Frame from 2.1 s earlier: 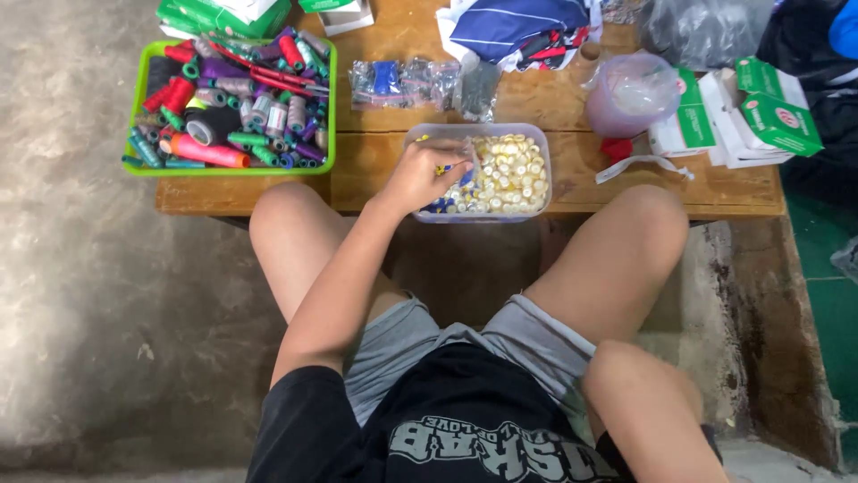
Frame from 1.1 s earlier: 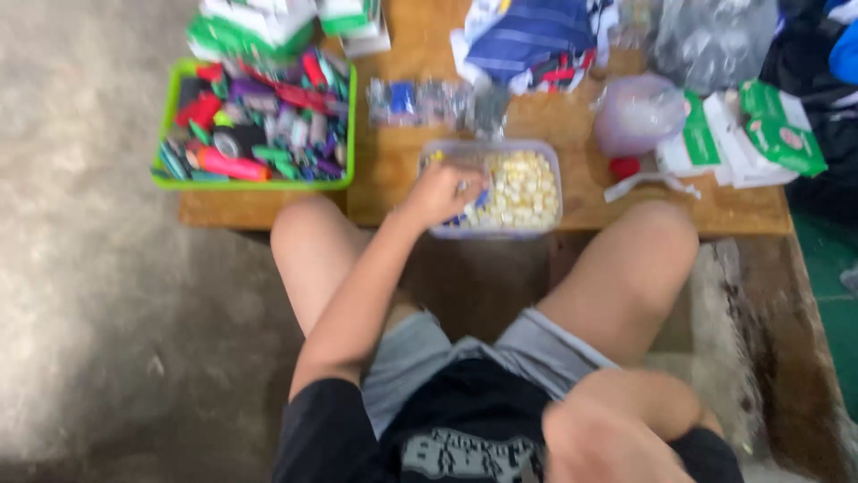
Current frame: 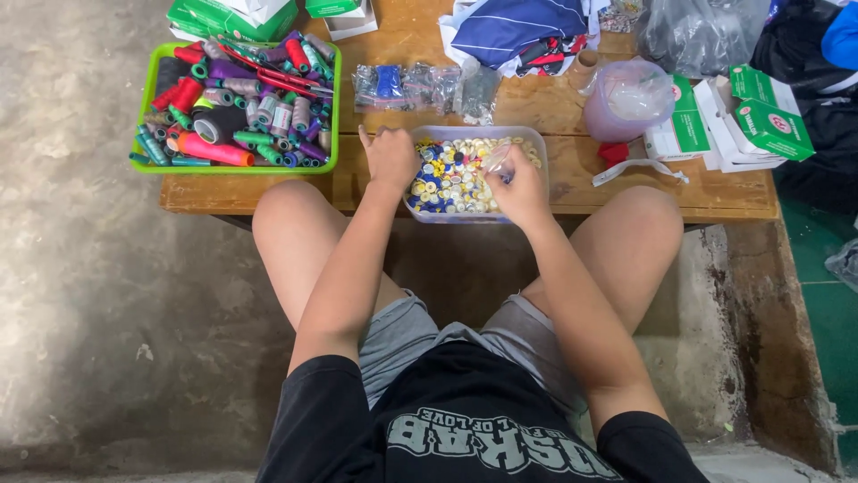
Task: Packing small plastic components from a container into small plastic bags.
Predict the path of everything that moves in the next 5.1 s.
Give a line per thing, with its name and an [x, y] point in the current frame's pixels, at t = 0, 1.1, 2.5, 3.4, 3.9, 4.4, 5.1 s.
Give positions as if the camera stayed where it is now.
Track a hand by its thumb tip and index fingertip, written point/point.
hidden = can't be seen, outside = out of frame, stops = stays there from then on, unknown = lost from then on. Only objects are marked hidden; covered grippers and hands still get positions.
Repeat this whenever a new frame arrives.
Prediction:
small clear plastic bag with blue buttons: [500, 165] [479, 171] [479, 174] [502, 161] stops
left hand: [409, 147]/[406, 150] [414, 172]/[417, 157] [472, 169]/[475, 166] [414, 171]/[423, 167] [412, 170]/[420, 170] [426, 163]/[428, 166] [438, 161]/[427, 161]
right hand: [486, 173]/[498, 160] [472, 187]/[482, 178] [460, 180]/[464, 158] [480, 159]/[502, 147] [479, 166]/[495, 153] stops

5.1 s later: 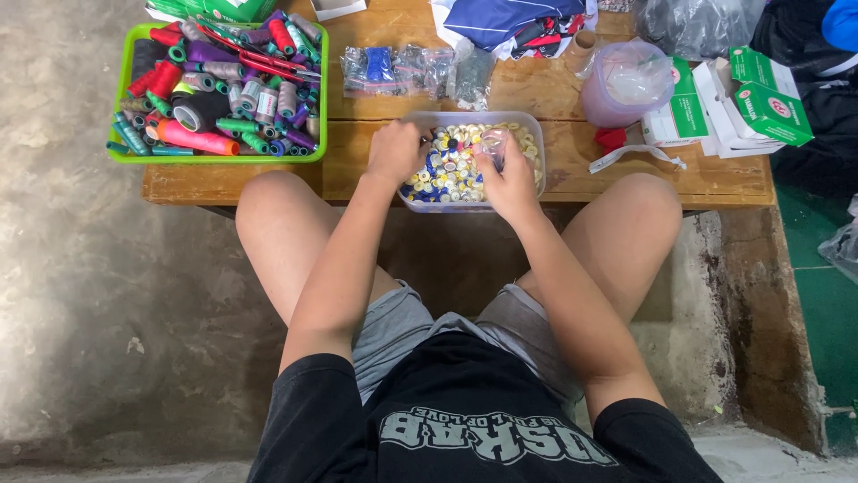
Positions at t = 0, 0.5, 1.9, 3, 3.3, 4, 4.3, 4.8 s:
small clear plastic bag with blue buttons: [493, 148] [491, 149] [483, 168] [470, 158] [469, 180] [452, 173] [490, 162] [482, 121]
left hand: [430, 146]/[419, 147] [430, 145]/[427, 147] [469, 169]/[478, 166] [459, 161]/[458, 167] [463, 175]/[467, 175] [454, 157]/[457, 161] [494, 124]/[495, 129] [468, 91]/[479, 86]
right hand: [474, 152]/[488, 139] [473, 153]/[487, 142] [467, 185]/[475, 143] [643, 234]/[672, 216] [418, 241]/[417, 237] [456, 242]/[470, 217] [486, 149]/[489, 147] [468, 138]/[470, 117]

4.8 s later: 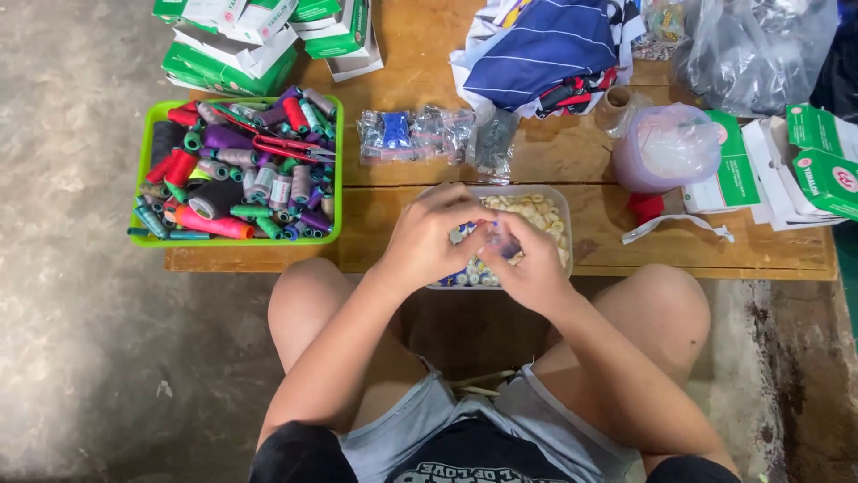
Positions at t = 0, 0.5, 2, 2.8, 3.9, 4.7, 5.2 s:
small clear plastic bag with blue buttons: [501, 241] [511, 233] [492, 228] [478, 229] [553, 207] [549, 205] [544, 211]
left hand: [485, 222]/[497, 222] [504, 242]/[504, 235] [494, 231]/[479, 227] [479, 225]/[471, 224] [452, 238]/[459, 232] [449, 228]/[455, 210] [417, 218]/[414, 223]
right hand: [487, 244]/[488, 224] [491, 236]/[493, 205] [551, 268]/[550, 228] [486, 259]/[496, 228] [536, 213]/[541, 191] [530, 212]/[538, 190] [524, 219]/[535, 197]

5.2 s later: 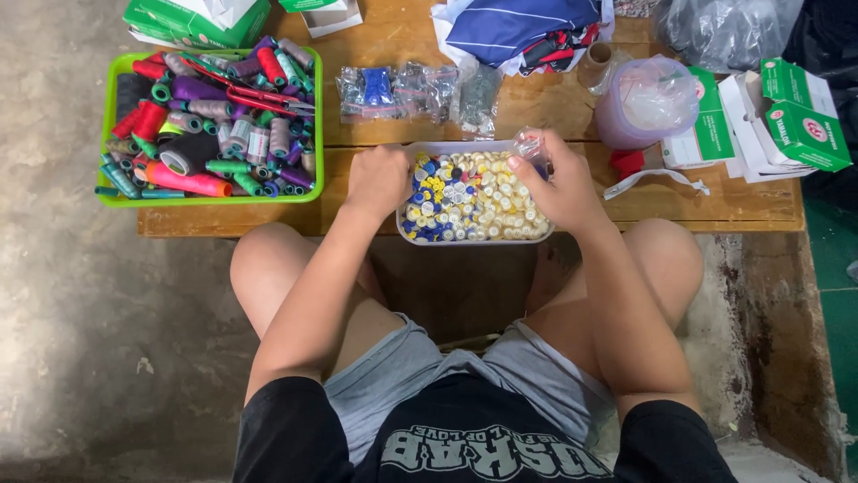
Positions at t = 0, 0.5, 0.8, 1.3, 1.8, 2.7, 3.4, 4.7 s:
small clear plastic bag with blue buttons: [532, 152] [526, 156] [520, 160] [481, 180] [468, 184] [464, 181] [451, 179] [520, 170]
left hand: [404, 172]/[400, 178] [412, 176]/[414, 176] [425, 174]/[428, 171] [468, 169]/[473, 170] [461, 160]/[465, 165] [459, 173]/[464, 175] [449, 166]/[452, 168] [443, 176]/[455, 160]
right hand: [512, 160]/[523, 139] [507, 164]/[517, 144] [500, 166]/[511, 145] [461, 187]/[473, 171] [449, 192]/[465, 180] [475, 185]/[496, 134] [517, 275]/[493, 232] [501, 193]/[517, 168]

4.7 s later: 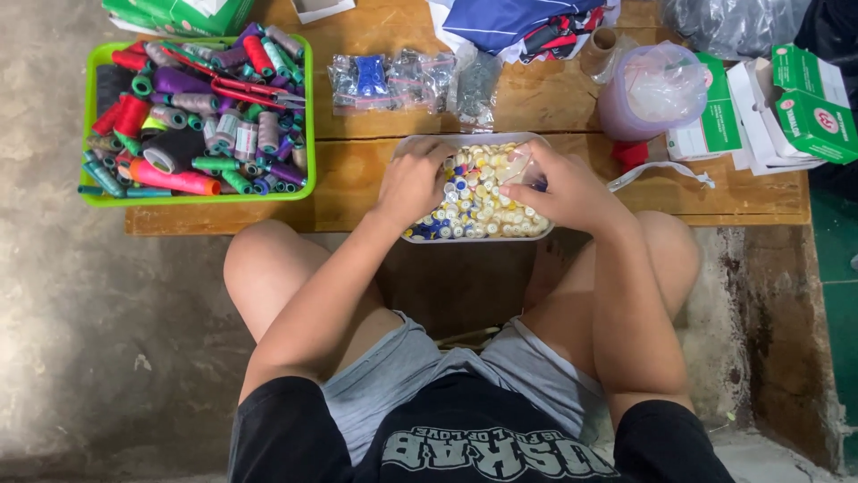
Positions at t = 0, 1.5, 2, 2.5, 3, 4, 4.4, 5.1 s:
small clear plastic bag with blue buttons: [523, 169] [481, 176] [481, 178] [482, 174] [555, 126] [474, 173] [474, 167] [469, 178]
left hand: [442, 172]/[455, 155] [456, 169]/[459, 164] [459, 168]/[478, 163] [460, 166]/[465, 154] [460, 188]/[460, 189] [457, 160]/[466, 142] [467, 173]/[476, 161] [460, 171]/[458, 155]
right hand: [503, 193]/[520, 166] [472, 198]/[488, 180] [473, 198]/[486, 176] [473, 192]/[484, 171] [529, 124]/[543, 110] [454, 181]/[464, 170] [457, 177]/[461, 159] [458, 193]/[459, 175]

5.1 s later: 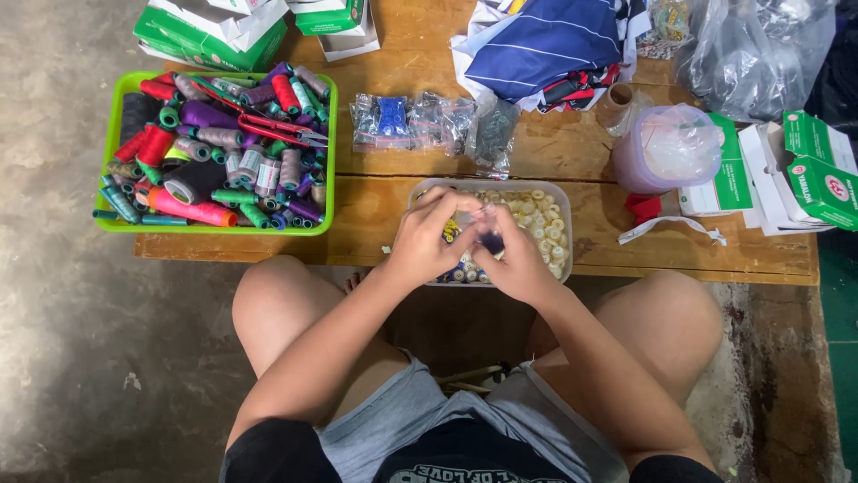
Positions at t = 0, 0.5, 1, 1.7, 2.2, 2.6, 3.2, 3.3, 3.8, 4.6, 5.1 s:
small clear plastic bag with blue buttons: [489, 231] [494, 202] [489, 220] [480, 223] [481, 223] [480, 230] [475, 228] [475, 220] [454, 202] [437, 190] [410, 182]
left hand: [482, 225]/[481, 210] [480, 217]/[482, 201] [480, 221]/[484, 215] [501, 239]/[489, 200] [500, 242]/[494, 202] [504, 250]/[496, 206] [497, 236]/[496, 203] [493, 227]/[491, 197] [480, 211]/[467, 181] [457, 198]/[449, 171] [426, 181]/[417, 155]
right hand: [476, 242]/[478, 226] [476, 234]/[483, 213] [506, 208]/[512, 189] [495, 221]/[498, 202] [490, 224]/[495, 211] [488, 223]/[486, 218] [484, 228]/[481, 214] [493, 221]/[489, 202] [450, 249]/[439, 244] [480, 221]/[474, 210] [454, 244]/[449, 245]

